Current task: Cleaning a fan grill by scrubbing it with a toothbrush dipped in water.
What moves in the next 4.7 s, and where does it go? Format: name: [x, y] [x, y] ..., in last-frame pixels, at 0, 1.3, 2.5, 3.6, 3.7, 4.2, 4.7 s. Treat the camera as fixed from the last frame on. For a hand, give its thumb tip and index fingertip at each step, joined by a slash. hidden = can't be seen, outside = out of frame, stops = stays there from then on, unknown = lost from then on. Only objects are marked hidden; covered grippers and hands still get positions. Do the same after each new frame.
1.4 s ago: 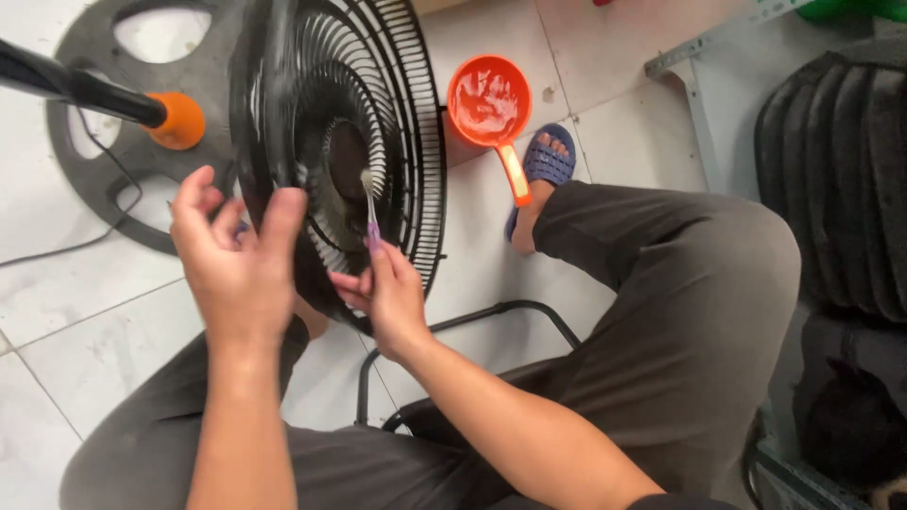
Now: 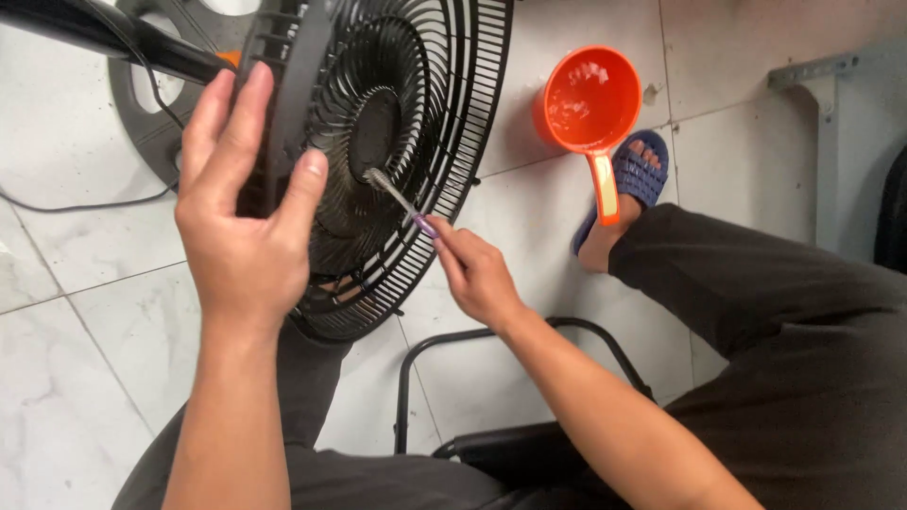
black round fan grill: [371, 130] [363, 118] [347, 107] [362, 108] [360, 106] [362, 105] [373, 108]
purple-handled toothbrush: [414, 214] [416, 194] [389, 194] [378, 207] [393, 183] [392, 181] [395, 190]
left hand: [313, 154]/[260, 79] [328, 164]/[289, 72] [292, 161]/[236, 57] [306, 163]/[261, 60] [301, 165]/[256, 64] [296, 162]/[253, 62] [303, 160]/[266, 60]
right hand: [439, 246]/[430, 218] [439, 221]/[429, 198] [409, 224]/[396, 192] [406, 241]/[389, 208] [417, 210]/[399, 179] [419, 210]/[403, 179] [427, 222]/[404, 192]

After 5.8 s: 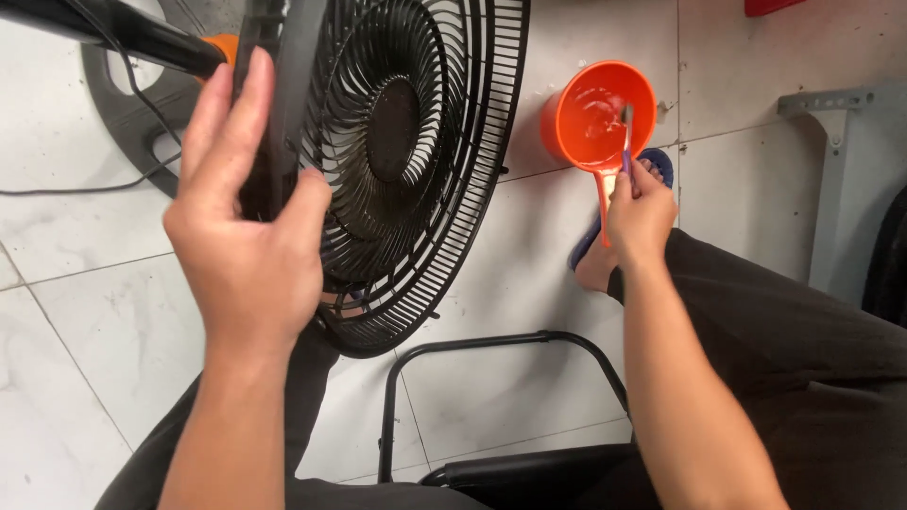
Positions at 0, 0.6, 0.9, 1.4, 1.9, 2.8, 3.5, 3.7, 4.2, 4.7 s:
black round fan grill: [388, 133] [370, 180] [405, 169] [385, 155] [346, 137] [337, 132] [328, 139] stops
purple-handled toothbrush: [628, 150] [400, 254] [437, 224] [411, 221] [375, 218] [369, 233] [371, 221] [366, 228] [375, 206] [365, 215]
left hand: [305, 175]/[260, 67] [316, 174]/[245, 92] [353, 180]/[270, 96] [299, 185]/[247, 53] [260, 165]/[199, 26] [264, 176]/[211, 45] [230, 179]/[156, 43] [233, 181]/[160, 42] [242, 173]/[175, 37] [243, 170]/[177, 36]
right hand: [627, 175]/[625, 159] [416, 284]/[408, 255] [449, 256]/[446, 227] [428, 253]/[422, 221] [396, 248]/[386, 217] [396, 263]/[381, 232] [401, 244]/[379, 221] [393, 251]/[375, 221] [398, 236]/[386, 201] [390, 248]/[378, 212]

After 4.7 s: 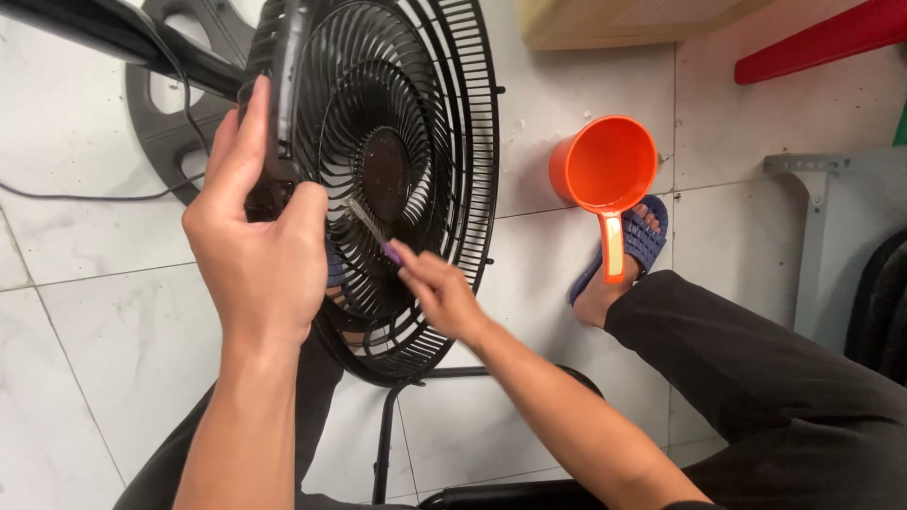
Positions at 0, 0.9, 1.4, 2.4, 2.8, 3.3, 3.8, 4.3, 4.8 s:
black round fan grill: [377, 173] [410, 170] [455, 167] [441, 164] [434, 163] [430, 163] [432, 169] stops
purple-handled toothbrush: [383, 242] [545, 219] [629, 195] [391, 225] [386, 226] [397, 222] [615, 215] [610, 206] [405, 216]
left hand: [300, 199]/[262, 87] [331, 226]/[308, 123] [360, 252]/[366, 163] [357, 236]/[346, 139] [354, 232]/[338, 133] [354, 235]/[336, 135] [358, 232]/[327, 133] [366, 223]/[334, 126] [359, 221]/[326, 123]
right hand: [404, 275]/[395, 240] [544, 246]/[539, 216] [630, 219]/[630, 234] [401, 267]/[402, 232] [397, 269]/[396, 233] [410, 260]/[404, 225] [626, 253]/[613, 220] [617, 215]/[606, 204] [411, 259]/[409, 221]

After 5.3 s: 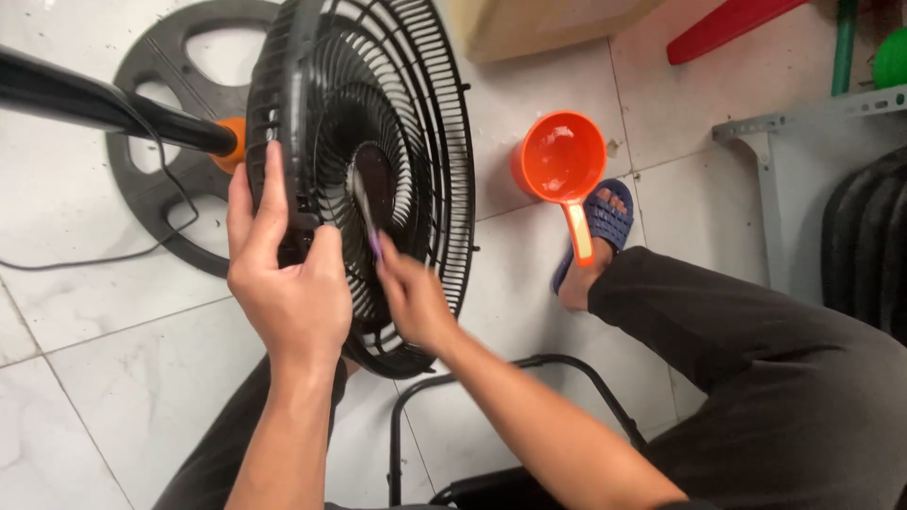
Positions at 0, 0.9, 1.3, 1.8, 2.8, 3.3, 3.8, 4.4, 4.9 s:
black round fan grill: [364, 181] [374, 180] [376, 179] [385, 180] [389, 183] [387, 187] [409, 193] [396, 188] [385, 182]
purple-handled toothbrush: [371, 229] [558, 184] [392, 239] [412, 247] [401, 233] [390, 250] [567, 196] [365, 260] [384, 251]
left hand: [315, 234]/[272, 152] [313, 233]/[267, 150] [327, 228]/[281, 146] [328, 223]/[281, 141] [335, 229]/[291, 144] [332, 225]/[283, 147] [327, 294]/[310, 225] [322, 270]/[286, 194] [309, 255]/[267, 175]
right hand: [382, 269]/[376, 237] [567, 196]/[559, 190] [412, 275]/[401, 242] [431, 280]/[418, 251] [417, 268]/[408, 234] [404, 289]/[397, 254] [576, 215]/[568, 211] [381, 297]/[378, 263] [398, 282]/[391, 254]

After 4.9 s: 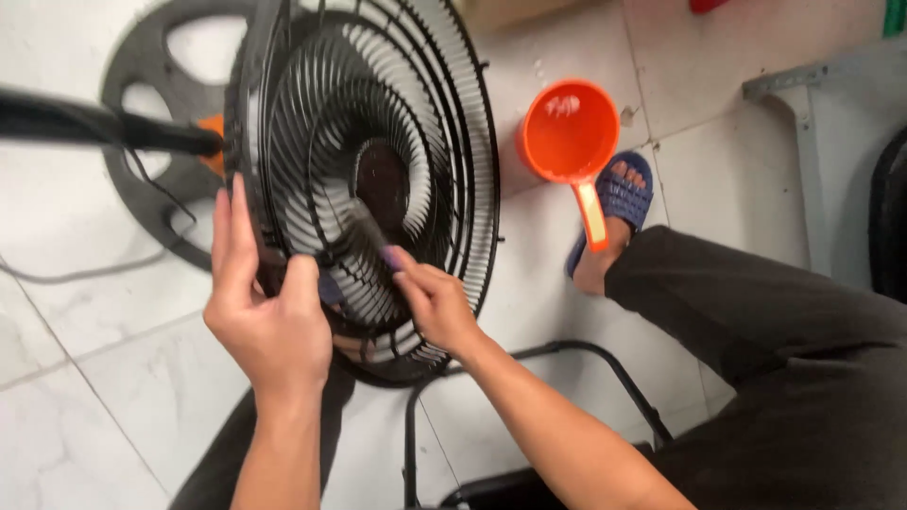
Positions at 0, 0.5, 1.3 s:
purple-handled toothbrush: [384, 248] [392, 247] [353, 234]
right hand: [400, 279]/[392, 250] [411, 277]/[403, 245] [374, 274]/[368, 236]

